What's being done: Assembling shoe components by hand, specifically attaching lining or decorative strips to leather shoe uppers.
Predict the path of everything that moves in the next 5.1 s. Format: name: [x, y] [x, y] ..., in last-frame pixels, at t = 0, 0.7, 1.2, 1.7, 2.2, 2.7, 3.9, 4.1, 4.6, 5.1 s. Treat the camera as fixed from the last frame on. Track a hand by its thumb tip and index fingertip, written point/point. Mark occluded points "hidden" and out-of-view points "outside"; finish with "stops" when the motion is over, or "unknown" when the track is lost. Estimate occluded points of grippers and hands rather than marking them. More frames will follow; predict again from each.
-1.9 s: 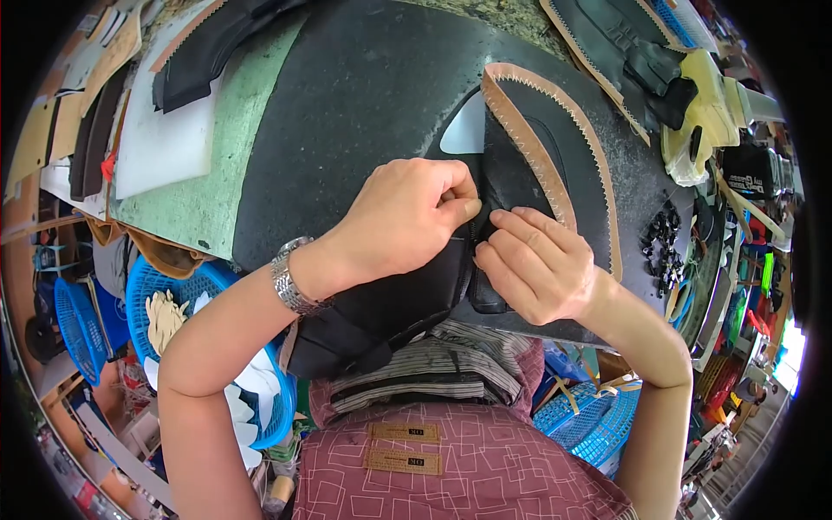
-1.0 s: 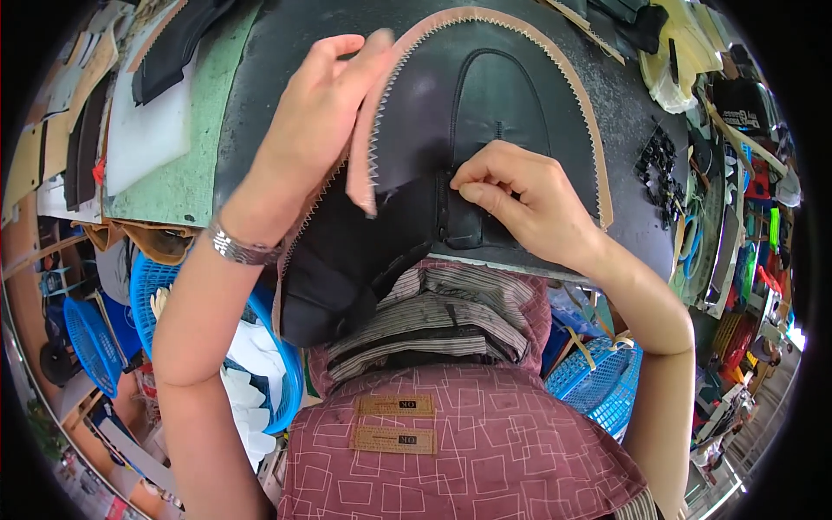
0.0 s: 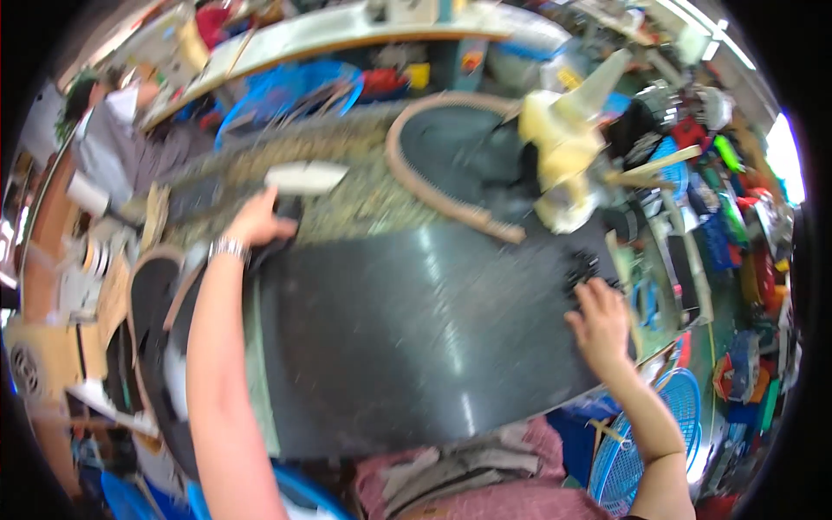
black leather vamp with tan trim: [458, 156] [458, 156] [458, 156] [458, 156] [458, 156] [458, 156] [467, 152] [455, 182] [439, 344] [460, 342]
long black leather side panel: [241, 260] [352, 421] [379, 424] [391, 421] [397, 421] [398, 424] [341, 406] [326, 424] [335, 440] [359, 440]
small black zipper slider: hidden [572, 298] [539, 304] [485, 325] [482, 332] [482, 337] [446, 350] [424, 372] [432, 374] [439, 375]
left hand: [296, 225]/[281, 182] [439, 332]/[436, 323] [465, 343]/[461, 337] [471, 341]/[465, 335] [473, 338]/[466, 334] [473, 337]/[466, 333] [441, 338]/[437, 341] [417, 362]/[413, 364] [423, 392]/[419, 385] [417, 374]/[411, 372]
right hand: [579, 315]/[584, 294] [575, 304]/[575, 296] [543, 304]/[535, 283] [490, 326]/[480, 296] [486, 332]/[480, 301] [485, 339]/[479, 313] [486, 195]/[475, 182] [454, 203]/[446, 188] [381, 350]/[360, 348] [447, 352]/[436, 347]

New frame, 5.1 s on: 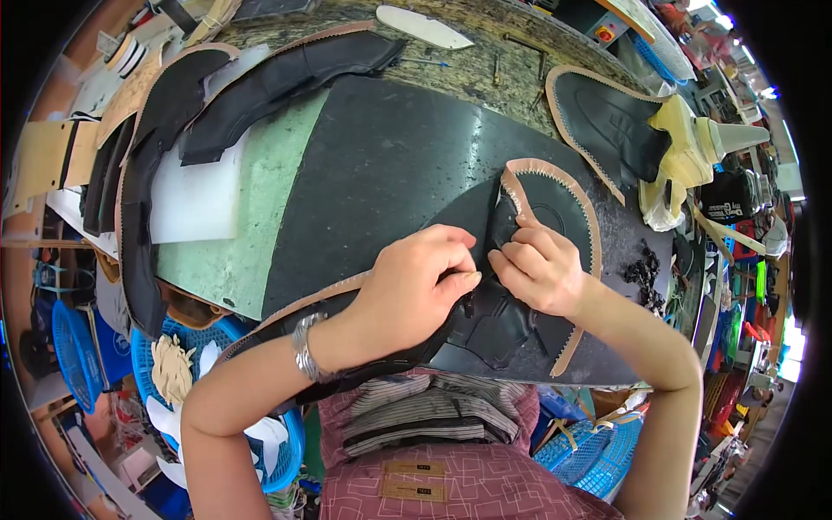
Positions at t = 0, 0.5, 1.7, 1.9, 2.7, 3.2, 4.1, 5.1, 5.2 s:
black leather vamp with tan trim: [530, 266] [544, 270] [531, 276] [533, 276] [523, 274] [517, 272] [504, 276] [488, 260] [483, 261]
long black leather side panel: [345, 331] [395, 353] [387, 348] [387, 347] [385, 350] [375, 363] [373, 371] [357, 366] [354, 368]
small black zipper slider: [492, 292] [495, 296] [427, 291] [428, 294] [437, 306] [442, 313] hidden [431, 268] hidden
left hand: [472, 280]/[464, 275] [492, 277]/[486, 283] [426, 256]/[421, 260] [429, 261]/[424, 265] [441, 284]/[431, 283] [447, 284]/[439, 283] [452, 282]/[445, 273] [425, 252]/[422, 246] [423, 251]/[422, 245]
right hand: [504, 271]/[500, 260] [506, 267]/[506, 260] [448, 314]/[463, 302] [450, 312]/[467, 303] [447, 315]/[467, 303] [467, 327]/[458, 308] [466, 329]/[461, 313] [445, 312]/[430, 284] [442, 305]/[434, 287]

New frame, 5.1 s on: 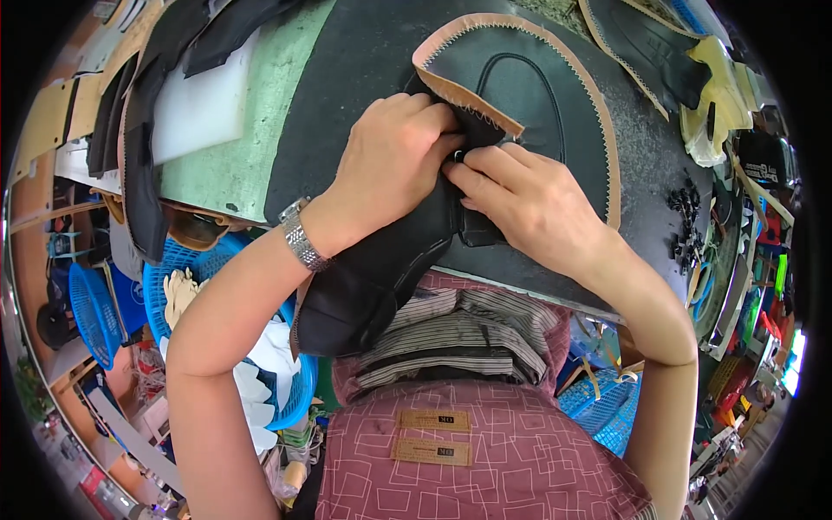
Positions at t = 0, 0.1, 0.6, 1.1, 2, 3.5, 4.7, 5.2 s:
black leather vamp with tan trim: [526, 123] [522, 123] [522, 123] [525, 135] [491, 143] [194, 9] stops
long black leather side panel: [370, 273] [367, 275] [366, 276] [373, 275] [382, 253] hidden [142, 137] [142, 137]
long black leather side panel: [234, 23] [234, 23] [234, 23] [234, 23] [234, 23] [358, 44] [460, 272] [469, 270]
small black zipper slider: hidden hidden hidden hidden hidden hidden [575, 200] [610, 182]
left hand: [450, 141]/[446, 134] [448, 139]/[446, 132] [447, 138]/[445, 132] [454, 145]/[447, 137] [398, 94]/[391, 72] outside [565, 185]/[558, 174] [569, 201]/[565, 194]
right hand: [473, 210]/[456, 172] [471, 201]/[461, 176] [484, 186]/[482, 174] [491, 212]/[491, 203] [477, 251]/[475, 233] [641, 237]/[649, 225] [579, 206]/[572, 188] [605, 187]/[602, 173]

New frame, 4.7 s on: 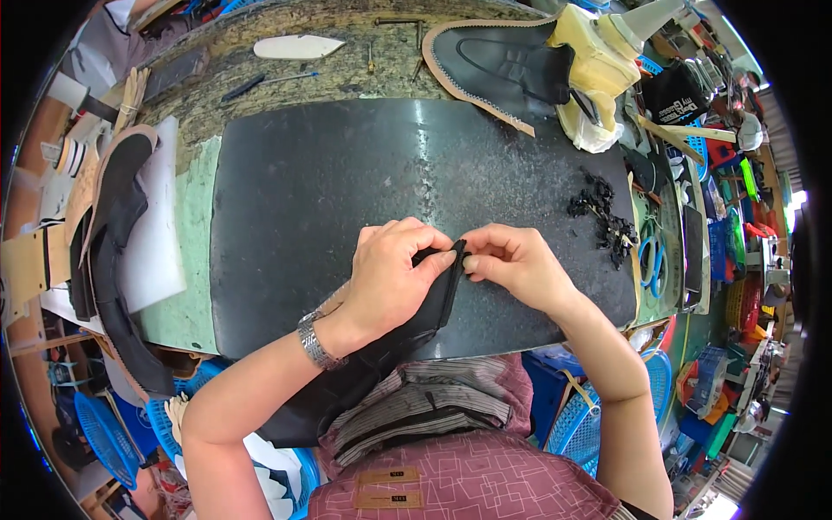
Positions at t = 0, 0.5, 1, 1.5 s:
small black zipper slider: [465, 260] [497, 226] [489, 244] [482, 238]
left hand: [447, 254]/[439, 245] [456, 266]/[452, 260] stops
right hand: [470, 265]/[461, 250] [492, 235]/[487, 222] [488, 247]/[479, 236] [487, 236]/[477, 229]

